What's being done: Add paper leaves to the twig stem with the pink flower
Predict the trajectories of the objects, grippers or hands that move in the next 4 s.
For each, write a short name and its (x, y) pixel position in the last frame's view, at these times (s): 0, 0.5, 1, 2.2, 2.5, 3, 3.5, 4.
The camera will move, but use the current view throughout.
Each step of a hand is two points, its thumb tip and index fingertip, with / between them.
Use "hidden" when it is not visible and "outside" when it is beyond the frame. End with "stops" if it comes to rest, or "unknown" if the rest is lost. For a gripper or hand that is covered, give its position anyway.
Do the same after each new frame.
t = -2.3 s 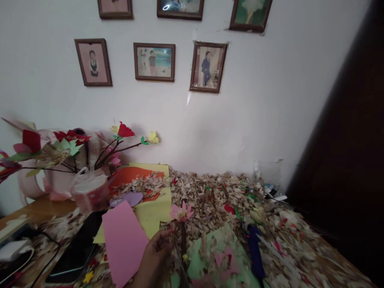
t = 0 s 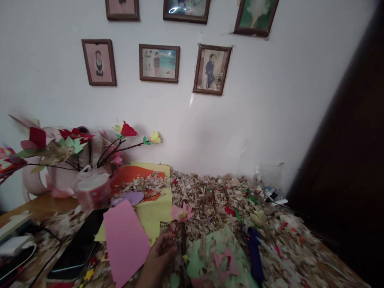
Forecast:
black-handled scissors: hidden hidden (208, 255) (204, 257) (204, 257) (213, 251) (208, 256) (203, 261)
left hand: (178, 248)/(174, 239) (180, 249)/(175, 240) (191, 279)/(187, 254) (197, 284)/(190, 264) (195, 280)/(190, 263) (189, 279)/(188, 264) (187, 278)/(187, 275) outside/(188, 269)

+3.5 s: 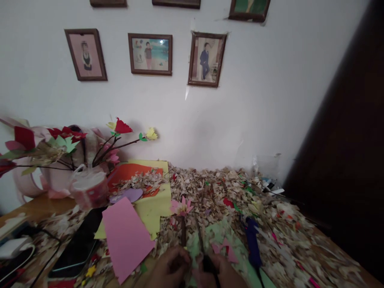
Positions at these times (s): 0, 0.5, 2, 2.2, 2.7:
black-handled scissors: (207, 247) (202, 252) (200, 256) (198, 254) (203, 248)
left hand: (187, 268)/(187, 266) (189, 278)/(188, 261) (190, 269)/(188, 270) (192, 265)/(187, 259) (192, 259)/(189, 265)

